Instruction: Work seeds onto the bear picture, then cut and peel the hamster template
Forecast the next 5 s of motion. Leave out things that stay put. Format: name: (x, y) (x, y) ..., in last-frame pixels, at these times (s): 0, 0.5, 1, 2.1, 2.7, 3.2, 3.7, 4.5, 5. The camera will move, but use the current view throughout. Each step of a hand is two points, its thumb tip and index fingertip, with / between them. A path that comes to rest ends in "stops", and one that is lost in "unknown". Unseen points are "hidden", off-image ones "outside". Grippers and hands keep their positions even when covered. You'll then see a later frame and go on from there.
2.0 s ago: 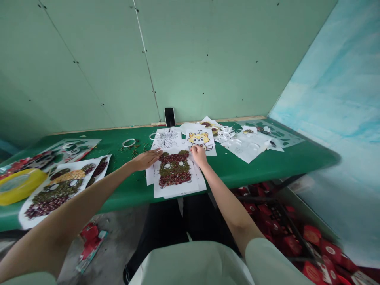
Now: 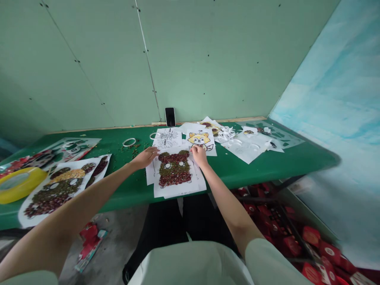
left hand: (157, 152)/(161, 156) (158, 150)/(160, 155) (159, 151)/(161, 154) (125, 148)/(123, 149) unknown

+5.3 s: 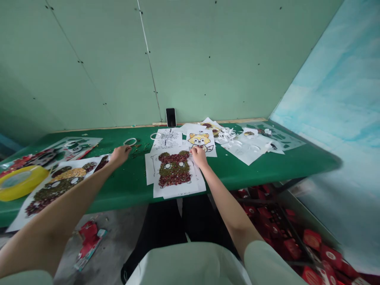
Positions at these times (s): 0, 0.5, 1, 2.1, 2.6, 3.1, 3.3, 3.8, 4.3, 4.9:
left hand: (130, 149)/(131, 150) (134, 157)/(134, 156) (135, 155)/(135, 157) (161, 153)/(159, 156) (160, 154)/(159, 158) (159, 155)/(159, 159) (160, 156)/(161, 159) (158, 156)/(162, 156) (158, 157)/(161, 155) (149, 154)/(154, 152)

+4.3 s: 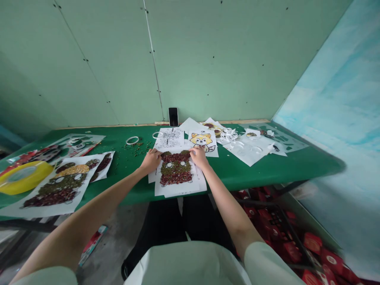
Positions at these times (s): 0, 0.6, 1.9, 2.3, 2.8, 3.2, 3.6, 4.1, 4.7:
left hand: (159, 156)/(163, 154) (151, 152)/(156, 150) (135, 154)/(135, 157) (154, 153)/(153, 155) (163, 152)/(162, 155) (160, 152)/(161, 154) (162, 155)/(161, 161) (161, 154)/(165, 155) (163, 155)/(166, 154)

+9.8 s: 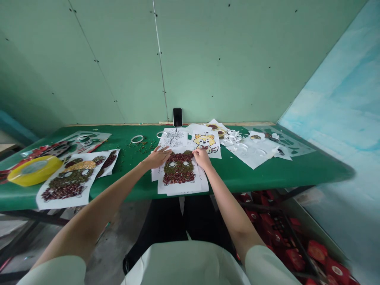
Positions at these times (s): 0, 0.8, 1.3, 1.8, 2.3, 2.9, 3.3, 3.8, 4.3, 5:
left hand: (167, 156)/(174, 153) (166, 153)/(171, 152) (167, 153)/(171, 152) (167, 154)/(173, 152) (168, 152)/(172, 150) (169, 153)/(173, 152) (170, 153)/(174, 154) (167, 151)/(170, 150) (141, 146)/(141, 147) (144, 151)/(142, 154)

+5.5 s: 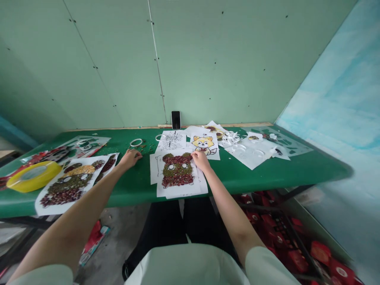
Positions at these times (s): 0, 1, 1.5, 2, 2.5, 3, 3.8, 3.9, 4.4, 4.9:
left hand: (142, 156)/(140, 158) (164, 155)/(162, 158) (165, 154)/(164, 157) (163, 154)/(161, 158) (165, 154)/(163, 158) (164, 153)/(163, 158) (164, 156)/(165, 160) stops

